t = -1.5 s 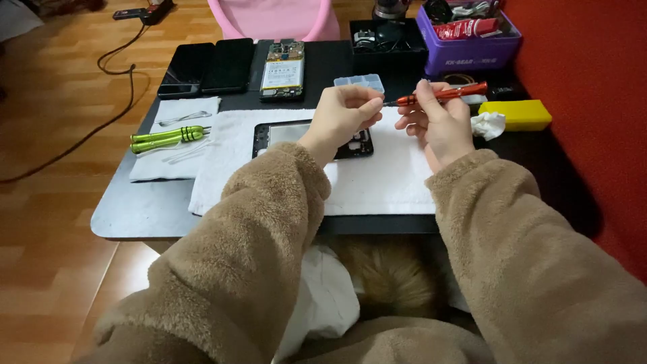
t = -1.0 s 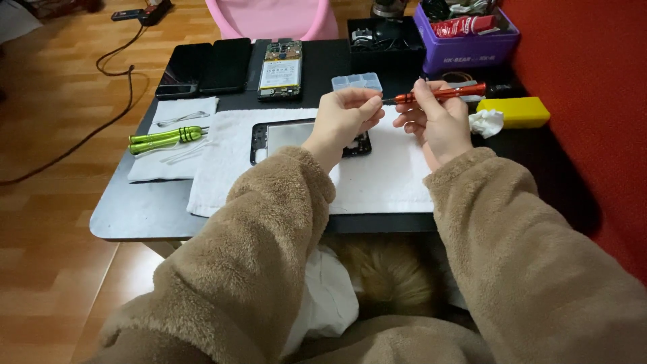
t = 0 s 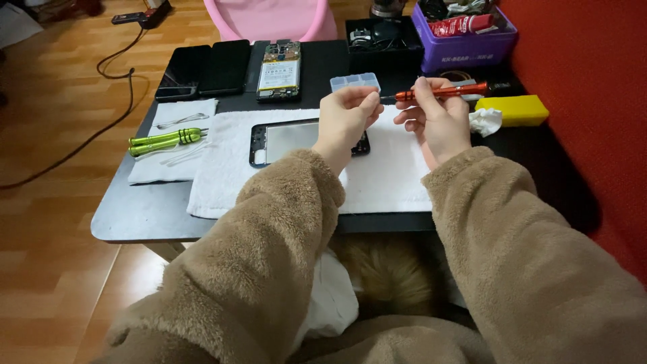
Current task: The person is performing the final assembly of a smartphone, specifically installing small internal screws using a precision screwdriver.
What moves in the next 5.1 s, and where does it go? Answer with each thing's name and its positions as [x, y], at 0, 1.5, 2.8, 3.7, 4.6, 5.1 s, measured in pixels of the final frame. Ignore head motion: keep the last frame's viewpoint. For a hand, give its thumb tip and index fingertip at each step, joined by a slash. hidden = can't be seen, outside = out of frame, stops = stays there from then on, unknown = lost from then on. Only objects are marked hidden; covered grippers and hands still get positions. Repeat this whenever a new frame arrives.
left hand: [375, 94]/[373, 92] [373, 104]/[378, 96] [369, 116]/[373, 105] stops
right hand: [421, 77]/[419, 87] [419, 79]/[415, 92] [414, 83]/[411, 96] [411, 88]/[407, 100] stops

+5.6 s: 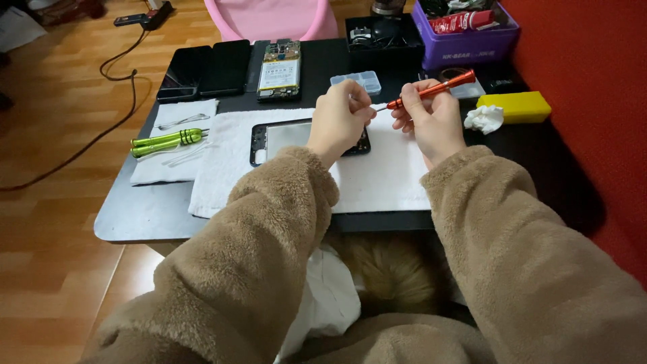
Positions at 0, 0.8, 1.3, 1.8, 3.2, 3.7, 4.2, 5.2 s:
left hand: [366, 114]/[369, 105] [365, 107]/[369, 97] [373, 106]/[371, 98] [369, 105]/[372, 98] [369, 108]/[378, 100] [374, 108]/[378, 97] [371, 108]/[376, 97] [365, 91]/[373, 86]
right hand: [408, 83]/[403, 93] [413, 79]/[408, 91] [418, 79]/[414, 92] [421, 77]/[415, 92] [405, 89]/[405, 90] [408, 89]/[408, 89] [408, 89]/[408, 88] [403, 96]/[405, 89]

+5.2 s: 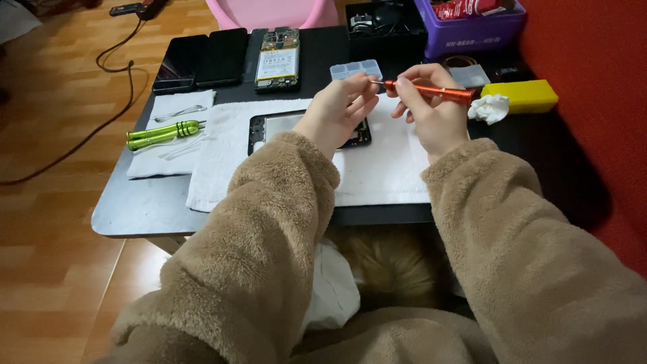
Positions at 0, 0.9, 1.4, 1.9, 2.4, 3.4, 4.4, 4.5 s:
red precision screwdriver: [426, 90] [431, 83] [440, 82] [443, 69] [434, 55] [397, 46] [391, 41] [385, 40]
left hand: [362, 81]/[371, 76] [372, 68]/[376, 65] [374, 72]/[379, 77] [377, 77]/[380, 77] [363, 82]/[363, 90] [363, 121]/[361, 117] [360, 114]/[358, 114] [361, 114]/[358, 111]
right hand: [401, 86]/[403, 78] [409, 79]/[410, 67] [419, 68]/[417, 73] [419, 57]/[417, 67] [408, 54]/[405, 57] [375, 69]/[380, 72] [372, 61]/[376, 64] [367, 61]/[370, 65]

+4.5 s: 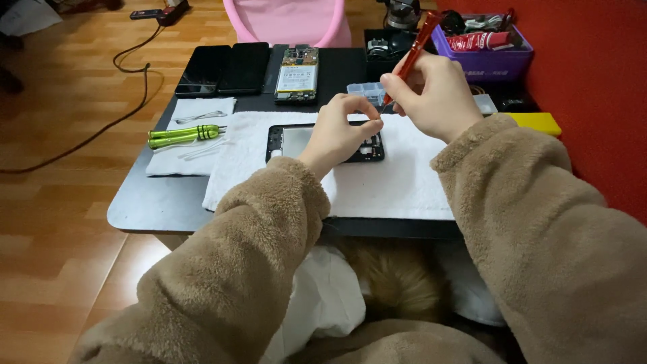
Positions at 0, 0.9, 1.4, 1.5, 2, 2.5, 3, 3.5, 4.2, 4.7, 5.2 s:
red precision screwdriver: [408, 62] [396, 73] [394, 79] [395, 81] [401, 93] [395, 90] [392, 96] [398, 93] [417, 89] [440, 100] [449, 107]
left hand: [378, 129]/[375, 126] [376, 143]/[374, 139] [372, 148]/[374, 145] [373, 149]/[374, 147] [349, 147]/[376, 150] [353, 136]/[378, 145] [358, 142]/[380, 146] [353, 137]/[370, 132] [372, 137]/[375, 139] [380, 135]/[372, 131] [376, 146]/[367, 123]
right hand: [389, 80]/[392, 84] [381, 96]/[384, 96] [382, 105]/[384, 105] [381, 106]/[385, 107] [385, 117]/[385, 113] [384, 111]/[384, 109] [382, 115]/[383, 114] [385, 115]/[385, 112] [400, 105]/[400, 107] [416, 105]/[416, 113] [429, 104]/[428, 113]

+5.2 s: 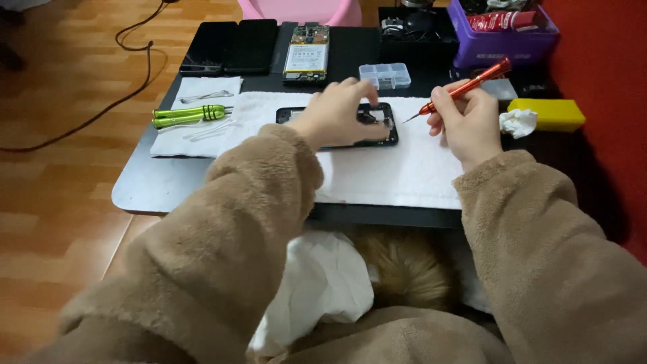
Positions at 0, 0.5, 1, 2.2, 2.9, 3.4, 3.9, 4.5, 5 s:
red precision screwdriver: [460, 90] [447, 98] [450, 95] [455, 97] [456, 96] [460, 94] [471, 90] [477, 91] [477, 90]
black phone frame: [336, 126] [334, 128] [343, 90] [311, 137] stops
left hand: [382, 131]/[374, 107] [370, 155]/[360, 105] [372, 145]/[361, 103] [392, 124]/[387, 125] [386, 126]/[387, 124] [391, 119]/[394, 111] [403, 111]/[404, 107] [403, 108]/[409, 96] [403, 105]/[405, 98]
right hand: [439, 87]/[437, 96] [422, 98]/[422, 103] [426, 100]/[427, 97] [432, 96]/[431, 101] [432, 96]/[429, 100] [437, 90]/[434, 96] [451, 83]/[443, 91] [458, 81]/[449, 91] [458, 82]/[449, 90]

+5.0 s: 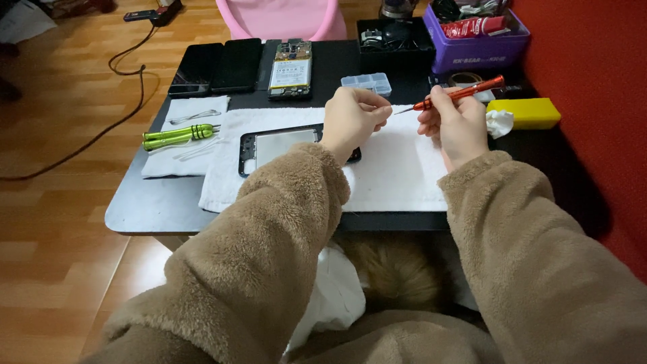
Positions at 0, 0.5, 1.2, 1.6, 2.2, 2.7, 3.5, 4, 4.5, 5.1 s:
red precision screwdriver: [456, 95] [456, 95] [458, 92] [456, 92] [456, 92] [463, 91] [463, 92] [461, 97] [459, 95] [426, 68]
left hand: [387, 112]/[389, 105] [385, 116]/[393, 105] [395, 104]/[396, 95] [393, 97]/[392, 89] [393, 82]/[390, 74] [403, 84]/[398, 81] [398, 103]/[402, 98] [392, 111]/[395, 104] [391, 113]/[394, 107] [364, 109]/[367, 113]
right hand: [437, 88]/[430, 95] [438, 86]/[430, 95] [437, 83]/[431, 90] [434, 84]/[431, 87] [435, 81]/[432, 82] [443, 78]/[437, 84] [443, 81]/[439, 88] [436, 87]/[433, 93] [436, 86]/[433, 92] [401, 76]/[401, 75]

